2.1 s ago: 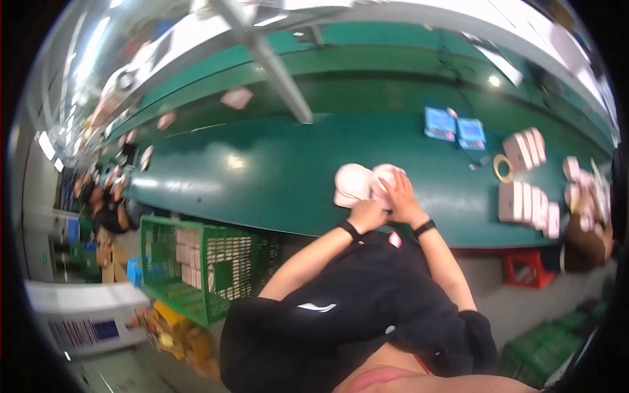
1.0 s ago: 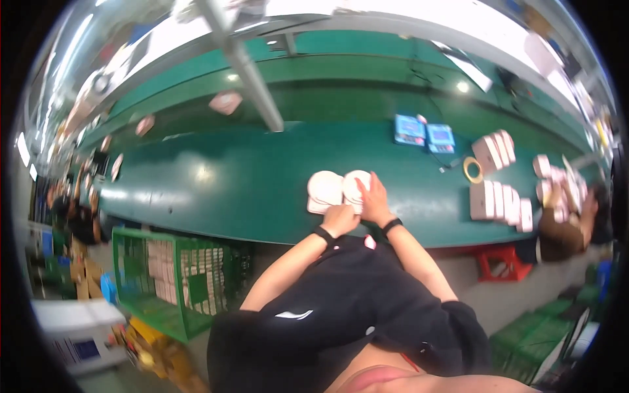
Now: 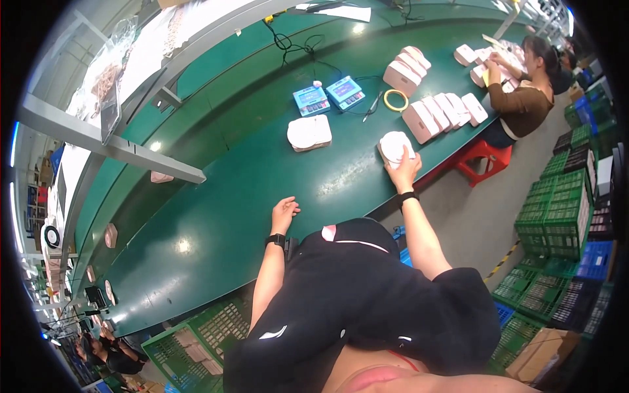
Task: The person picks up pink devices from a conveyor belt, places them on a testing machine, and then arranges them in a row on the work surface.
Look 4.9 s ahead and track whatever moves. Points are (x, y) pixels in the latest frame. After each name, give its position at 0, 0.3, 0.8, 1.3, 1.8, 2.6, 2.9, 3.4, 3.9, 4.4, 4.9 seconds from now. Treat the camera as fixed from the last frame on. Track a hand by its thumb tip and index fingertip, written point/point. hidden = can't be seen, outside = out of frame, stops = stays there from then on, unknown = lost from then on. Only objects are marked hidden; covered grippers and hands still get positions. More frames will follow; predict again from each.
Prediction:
pink device with round top: (396, 150) (414, 139) (414, 141) (405, 123) stops
pink device with round top: (161, 176) (161, 176) (161, 176) (161, 176) (161, 176) (161, 176) (161, 176) (214, 121) (248, 156) (283, 176) (290, 177)
left hand: (293, 203)/(293, 196) (276, 217)/(279, 209) (281, 214)/(283, 207) (277, 214)/(279, 207) (274, 219)/(277, 211) (274, 218)/(280, 215) (250, 210)/(251, 212) (226, 130)/(207, 122) (263, 169)/(237, 162) (267, 188)/(261, 186) (278, 188)/(271, 191)
right hand: (386, 167)/(405, 146) (415, 142)/(425, 139) (417, 133)/(420, 132) (410, 125)/(417, 118) (390, 159)/(404, 149) (387, 168)/(398, 160) (385, 170)/(396, 162) (384, 177)/(396, 169) (383, 172)/(395, 164) (381, 166)/(393, 159) (384, 165)/(396, 158)

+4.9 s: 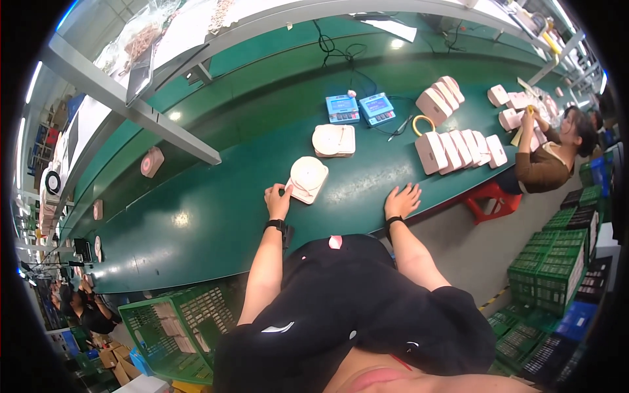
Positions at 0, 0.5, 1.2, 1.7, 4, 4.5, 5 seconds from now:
pink device with round top: (334, 140) (334, 140) (345, 167) stops
left hand: (291, 187)/(284, 188) (292, 187)/(284, 188) (289, 187)/(282, 188) (289, 211)/(282, 205) (289, 213)/(281, 206) unknown
right hand: (399, 188)/(412, 183) (344, 154)/(354, 124) (357, 179)/(365, 163) (359, 174)/(363, 162) (347, 186)/(361, 162) stops

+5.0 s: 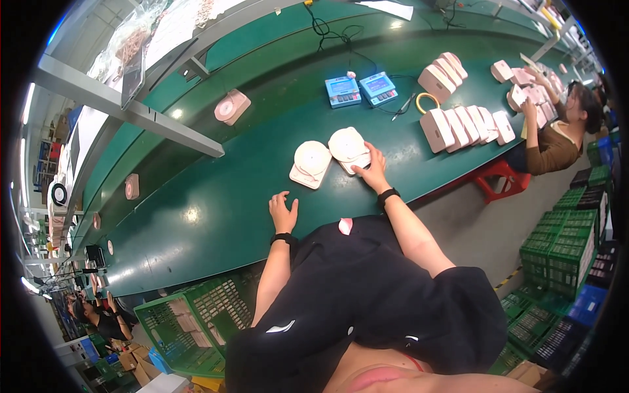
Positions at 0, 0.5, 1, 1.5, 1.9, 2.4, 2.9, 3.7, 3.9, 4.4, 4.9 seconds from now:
pink device with round top: (349, 149) (348, 150) (354, 147) (407, 138) (420, 130) stops
pink device with round top: (311, 164) (311, 164) (311, 164) (311, 164) (312, 164) (345, 161) stops
pink device with round top: (232, 106) (232, 106) (232, 106) (232, 106) (232, 106) (232, 106) (232, 106) (286, 47) (287, 120) (277, 172) (272, 185)
left hand: (295, 201)/(287, 193) (294, 201)/(286, 194) (292, 202)/(285, 194) (294, 202)/(284, 193) (305, 180)/(293, 164) (309, 191)/(306, 181) (277, 122)/(271, 112) (286, 125)/(280, 96) (285, 173)/(293, 144) (307, 172)/(269, 169) (310, 174)/(272, 161)
right hand: (352, 169)/(366, 143) (351, 169)/(365, 143) (352, 168)/(366, 142) (409, 145)/(417, 140) (419, 142)/(434, 129) (367, 167)/(370, 149) (357, 176)/(360, 157) (353, 190)/(360, 159) (351, 185)/(360, 155) (352, 173)/(362, 151) (354, 171)/(365, 152)

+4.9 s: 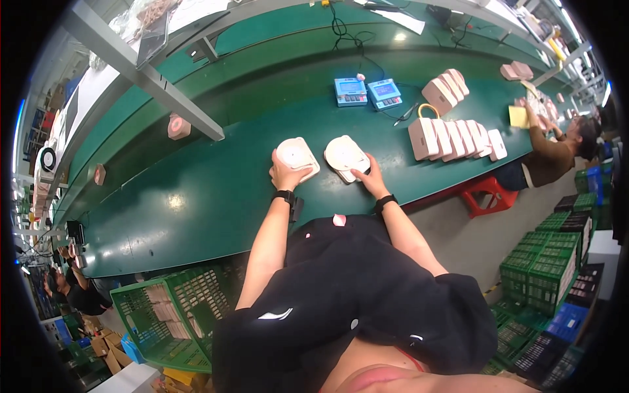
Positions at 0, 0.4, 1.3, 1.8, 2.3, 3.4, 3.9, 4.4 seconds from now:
left hand: (308, 167)/(271, 150) (303, 179)/(273, 152) (304, 180)/(276, 160) (301, 178)/(278, 161) (297, 179)/(279, 164) stops

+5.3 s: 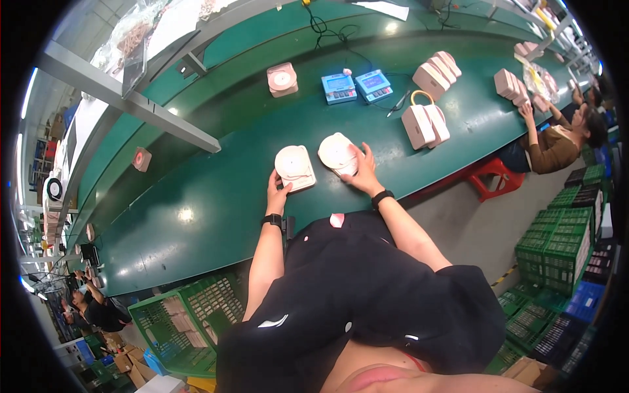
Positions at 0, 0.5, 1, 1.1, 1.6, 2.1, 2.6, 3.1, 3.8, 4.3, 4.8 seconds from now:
pink device with round top: (339, 155) (352, 149) (360, 147) (359, 148) (363, 140) (353, 131) (357, 128) (408, 126) (459, 119) (464, 121) (465, 121)
pink device with round top: (294, 168) (305, 164) (333, 152) (333, 153) (344, 147) (334, 148) (340, 143) (388, 130) (438, 121) (436, 121) (447, 124)
pink device with round top: (282, 80) (282, 80) (282, 80) (282, 80) (282, 80) (329, 55) (291, 76) (292, 169) (321, 187) (344, 155) (344, 154)
left hand: (291, 183)/(279, 169) (299, 165)/(291, 160) (333, 158)/(322, 147) (336, 158)/(325, 146) (316, 112)/(306, 104) (320, 73)/(340, 58) (279, 97)/(284, 70) (300, 187)/(275, 166) (325, 206)/(307, 183) (345, 173)/(326, 156) (308, 189)/(304, 183)
right hand: (343, 175)/(354, 144) (353, 163)/(363, 144) (349, 172)/(371, 146) (350, 174)/(371, 147) (355, 167)/(377, 141) (345, 169)/(344, 137) (351, 163)/(348, 134) (391, 148)/(401, 121) (448, 133)/(461, 109) (438, 131)/(449, 108) (374, 152)/(383, 134)

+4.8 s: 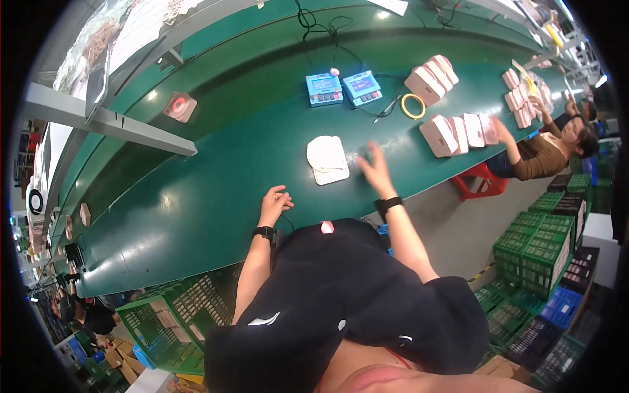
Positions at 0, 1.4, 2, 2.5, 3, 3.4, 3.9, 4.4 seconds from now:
left hand: (288, 194)/(285, 187) (266, 202)/(266, 196) (264, 202)/(265, 196) (264, 203)/(264, 197) (264, 204)/(263, 198) (262, 200)/(261, 195) (236, 92)/(239, 72) (277, 84)/(277, 67)
right hand: (359, 160)/(370, 141) (334, 171)/(343, 148) (336, 170)/(343, 148) unknown

